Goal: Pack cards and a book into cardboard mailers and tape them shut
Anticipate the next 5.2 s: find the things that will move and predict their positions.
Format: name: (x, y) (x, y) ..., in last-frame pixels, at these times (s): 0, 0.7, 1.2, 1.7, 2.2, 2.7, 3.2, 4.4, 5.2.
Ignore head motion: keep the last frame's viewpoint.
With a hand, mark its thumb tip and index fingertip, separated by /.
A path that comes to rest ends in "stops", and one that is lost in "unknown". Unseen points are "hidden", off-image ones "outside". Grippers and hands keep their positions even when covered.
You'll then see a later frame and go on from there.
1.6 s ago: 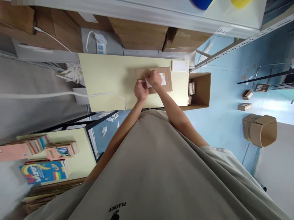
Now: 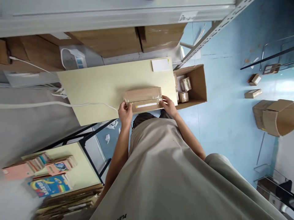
taped cardboard mailer with white label: (143, 100) (193, 92) (183, 82) (183, 82) hidden hidden hidden hidden hidden
small pink book: (17, 171) (17, 171) (17, 171) (17, 171) (17, 171) (17, 171) (17, 171) (39, 162) (105, 136)
left hand: (130, 103)/(129, 102) (198, 88)/(196, 81) (189, 93)/(187, 87) (169, 106)/(168, 102) (106, 147)/(105, 142) (72, 189)/(64, 188) (34, 192)/(27, 192) (53, 161)/(48, 160) (104, 139)/(105, 138)
right hand: (159, 100)/(159, 96) (208, 102)/(201, 103) (193, 97)/(192, 99) (184, 99)/(183, 100) (115, 135)/(118, 127) (57, 186)/(64, 171) (9, 187)/(22, 174) (34, 163)/(36, 157) (86, 141)/(88, 134)

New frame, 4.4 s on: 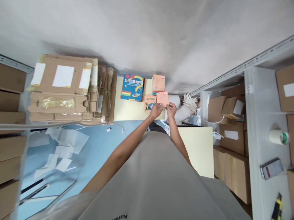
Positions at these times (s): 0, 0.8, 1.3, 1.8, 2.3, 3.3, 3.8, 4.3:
small pink book: (163, 99) (177, 159) (199, 171) (213, 167) (211, 171) (222, 165) (228, 163) (222, 159)
left hand: (162, 108)/(161, 103) (173, 157)/(172, 156) (197, 175)/(193, 166) (215, 175)/(207, 166) (213, 171)/(206, 161) (221, 163)/(217, 157) (225, 156)/(221, 156) (224, 156)/(223, 148)
right hand: (167, 103)/(168, 102) (182, 154)/(183, 152) (205, 181)/(206, 170) (217, 178)/(215, 171) (221, 179)/(214, 173) (231, 175)/(223, 166) (238, 175)/(227, 172) (230, 172)/(226, 167)

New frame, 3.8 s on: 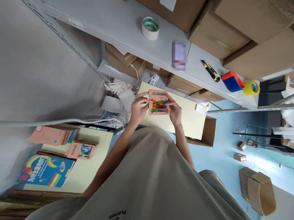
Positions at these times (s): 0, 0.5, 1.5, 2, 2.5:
small pink book: (159, 102) (157, 102) (167, 102) (175, 110) (158, 110)
left hand: (151, 102)/(151, 104) (151, 103)/(148, 96) (167, 114)/(163, 101) (170, 111)/(166, 109) (154, 113)/(153, 111)
right hand: (165, 104)/(166, 106) (167, 104)/(165, 102) (169, 111)/(165, 105) (181, 110)/(176, 110) (162, 109)/(161, 106)

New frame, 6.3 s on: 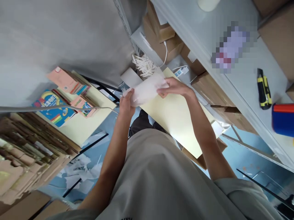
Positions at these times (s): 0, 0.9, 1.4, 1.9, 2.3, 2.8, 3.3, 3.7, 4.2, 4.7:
small pink book: hidden (165, 88) (165, 88) (165, 88) (165, 88) (165, 88) (175, 87) (186, 115) (190, 127) (187, 124)
white foam wrapping sheet: (146, 90) (173, 116) (174, 115) (170, 113) (170, 109) (170, 111) (171, 114) (173, 111) stops

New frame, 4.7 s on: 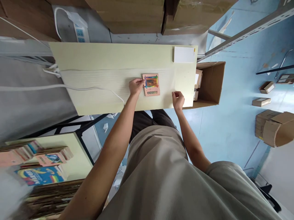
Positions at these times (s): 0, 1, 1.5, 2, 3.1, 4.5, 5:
small pink book: (151, 84) (152, 85) (152, 84) (151, 81) (138, 85) stops
white foam wrapping sheet: (120, 87) (115, 85) (111, 82) (107, 82) (103, 86) (100, 90) (100, 90)
left hand: (146, 79)/(144, 80) (146, 85)/(145, 83) (147, 86)/(148, 85) (158, 92)/(149, 83) (143, 95)/(147, 103) unknown
right hand: (173, 92)/(173, 94) (156, 80)/(158, 79) (157, 74)/(158, 79) (155, 77)/(152, 70) (137, 72)/(137, 70) unknown

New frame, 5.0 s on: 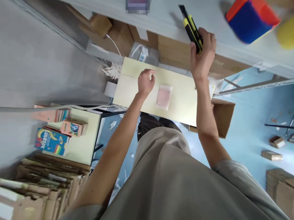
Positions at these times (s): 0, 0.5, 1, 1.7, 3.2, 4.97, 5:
yellow and black utility knife: (192, 31) (181, 99) (163, 95) (161, 95) (158, 116) (196, 12) (196, 12)
left hand: (154, 75)/(156, 72) (160, 97)/(161, 90) (156, 96)/(159, 87) (155, 95)/(158, 86) (155, 96)/(158, 87) (161, 103)/(161, 99) (161, 103)/(161, 99)
right hand: (193, 41)/(195, 30) (177, 102)/(180, 96) (160, 97)/(164, 90) (158, 97)/(162, 90) (158, 120)/(158, 110) (167, 99)/(168, 99) (167, 99)/(168, 99)

